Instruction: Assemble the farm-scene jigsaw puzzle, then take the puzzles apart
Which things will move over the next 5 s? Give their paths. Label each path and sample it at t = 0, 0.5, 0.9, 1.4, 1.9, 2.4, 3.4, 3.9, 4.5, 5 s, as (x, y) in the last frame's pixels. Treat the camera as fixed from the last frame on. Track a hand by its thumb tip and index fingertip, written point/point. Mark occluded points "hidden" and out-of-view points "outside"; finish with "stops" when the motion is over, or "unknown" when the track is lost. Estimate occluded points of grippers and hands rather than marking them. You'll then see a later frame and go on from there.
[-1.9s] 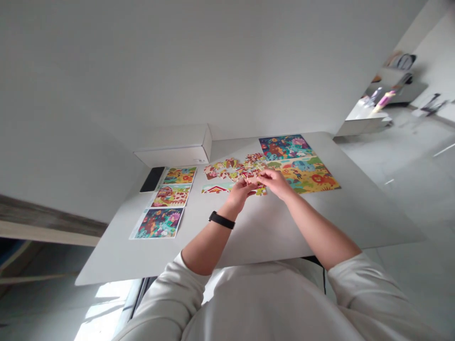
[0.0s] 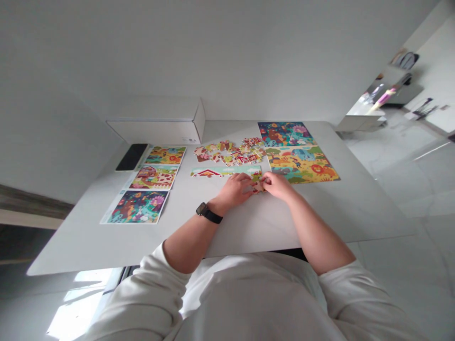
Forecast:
red and brown cow-head puzzle piece: (258, 188) (259, 186) (261, 196) (261, 201) stops
yellow and red patterned puzzle piece: hidden hidden hidden hidden hidden hidden (246, 146) (242, 154) (241, 163) (192, 152)
left hand: (253, 193)/(257, 186) (254, 192)/(258, 186) (256, 202)/(258, 199) (259, 205)/(261, 204) (251, 189)/(256, 185) (236, 164)/(240, 159) (211, 162)/(214, 157) (227, 152)/(228, 158) (240, 165)/(233, 169) (200, 154)/(195, 155)
right hand: (263, 185)/(261, 183) (263, 184)/(261, 183) (263, 195)/(262, 194) (264, 197)/(262, 195) (264, 182)/(262, 184) (264, 165)/(261, 163) (249, 152)/(247, 153) (248, 155)/(244, 153) (246, 160)/(244, 155) (262, 163)/(258, 161)

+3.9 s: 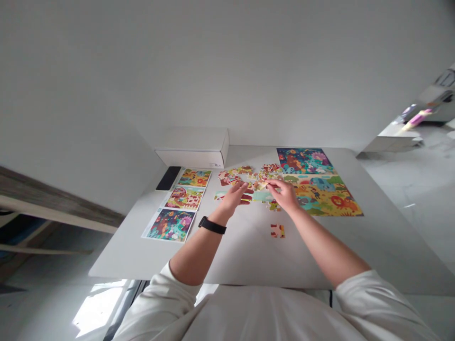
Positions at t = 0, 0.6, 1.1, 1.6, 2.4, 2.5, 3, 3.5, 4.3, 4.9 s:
yellow and red patterned puzzle piece: (262, 184) (262, 194) (218, 177) (223, 175) hidden hidden hidden hidden hidden hidden
brown and yellow puzzle piece: hidden hidden hidden hidden hidden hidden (239, 169) (229, 171) hidden hidden
left hand: (250, 183)/(250, 186) (262, 197)/(255, 198) (224, 179)/(220, 180) (221, 177)/(221, 175) (231, 175)/(233, 165) (235, 173)/(235, 166) (238, 169)/(239, 167) (230, 175)/(226, 174) (226, 176)/(228, 175) (236, 181)/(241, 172)
right hand: (269, 185)/(264, 183) (267, 192)/(265, 186) (281, 193)/(278, 189) (280, 187)/(276, 185) (280, 190)/(275, 189) (280, 189)/(276, 189) (284, 188)/(278, 188) (280, 188)/(275, 187) (246, 178)/(240, 175) (260, 180)/(254, 177)

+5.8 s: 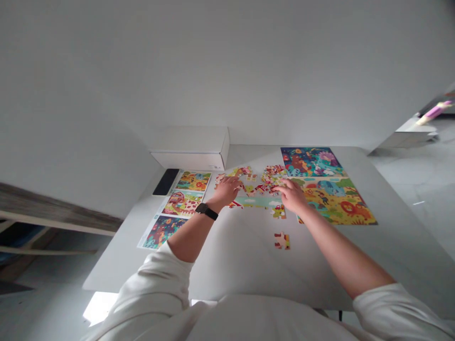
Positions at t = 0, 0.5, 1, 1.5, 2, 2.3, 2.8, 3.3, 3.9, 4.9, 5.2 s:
cream and brown cow-legs puzzle piece: hidden hidden hidden (282, 182) (286, 186) (289, 205) (277, 215) (275, 217) (290, 235) (283, 256) (283, 256)
left hand: (238, 188)/(243, 185) (258, 191)/(261, 188) (254, 189)/(256, 186) (256, 198)/(259, 192) (263, 214)/(269, 209) (269, 216)/(271, 211) (275, 218)/(272, 220) (274, 219)/(269, 222) (274, 221)/(274, 218) (282, 250)/(284, 244) (281, 250)/(286, 244)
right hand: (283, 193)/(273, 190) (280, 198)/(269, 192) (290, 196)/(280, 189) (282, 185)/(284, 182) (290, 186)/(289, 184) (290, 203)/(289, 198) (281, 217)/(280, 210) (282, 220)/(279, 216) (296, 242)/(291, 234) (288, 260)/(285, 254) (289, 260)/(285, 254)

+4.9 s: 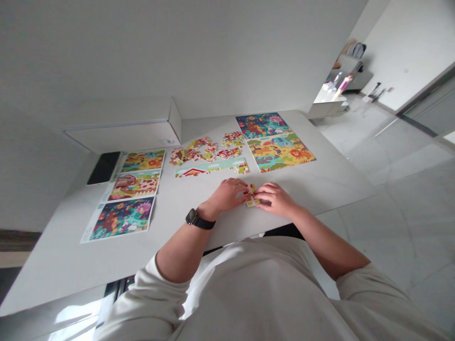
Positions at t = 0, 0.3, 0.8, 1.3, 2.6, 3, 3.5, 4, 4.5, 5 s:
left hand: (249, 197)/(250, 193) (249, 198)/(252, 192) (247, 201)/(252, 195) (235, 176)/(238, 174) (204, 129)/(206, 125) (223, 152)/(226, 147) (218, 155)/(224, 150) (218, 155)/(219, 150) (213, 156)/(217, 156) (215, 156)/(218, 154)
right hand: (256, 204)/(252, 200) (256, 204)/(253, 201) (256, 196)/(252, 194) (249, 164)/(246, 164) (231, 147)/(222, 148) (235, 146)/(227, 143) (238, 146)/(228, 143) (238, 145)/(231, 146) (237, 144)/(231, 145) (233, 151)/(229, 145)

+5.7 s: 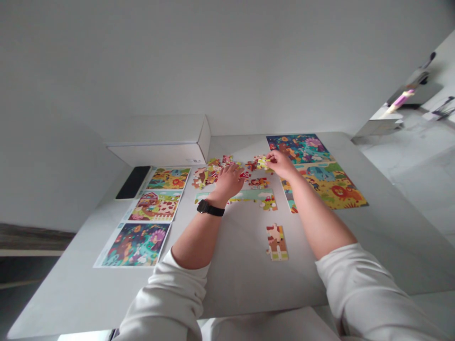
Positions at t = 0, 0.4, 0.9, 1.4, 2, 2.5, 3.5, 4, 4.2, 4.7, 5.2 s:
red and white patterned puzzle piece: hidden hidden hidden hidden (261, 179) (269, 161) hidden hidden hidden hidden hidden
red barn puzzle piece: hidden hidden hidden hidden hidden hidden hidden (263, 161) (255, 164) (255, 166) (237, 158)
left hand: (242, 178)/(245, 170) (239, 180)/(246, 172) (241, 181)/(245, 167) (243, 175)/(245, 162) (233, 175)/(240, 166) (232, 173)/(238, 163) (234, 173)/(236, 165) (245, 162)/(245, 166) (248, 164)/(247, 166) (256, 176)/(253, 166) (238, 162)/(233, 162)
right hand: (264, 164)/(265, 160) (265, 169)/(262, 163) (263, 166)/(259, 162) (253, 171)/(250, 168) (263, 187)/(258, 182) (261, 169)/(262, 164) unknown

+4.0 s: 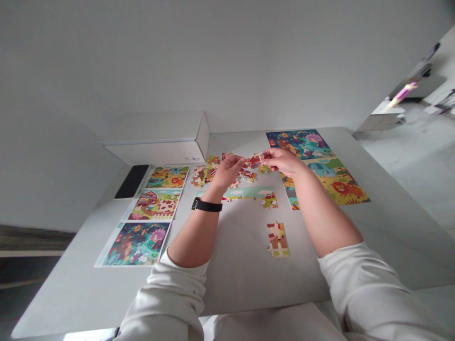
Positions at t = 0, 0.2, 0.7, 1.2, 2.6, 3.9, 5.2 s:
red barn puzzle piece: (263, 157) (254, 160) (254, 163) (236, 155) (237, 157) (242, 162) hidden
left hand: (244, 159)/(245, 163) (248, 161)/(247, 163) (256, 173)/(253, 163) (237, 159)/(232, 159) (236, 162)/(231, 155) (243, 166)/(239, 159) (224, 178)/(230, 176)
right hand: (257, 162)/(261, 160) (256, 165)/(258, 162) (251, 160)/(255, 156) (256, 158)/(257, 158) (271, 169)/(271, 165) (274, 155)/(271, 146) (255, 175)/(248, 174)

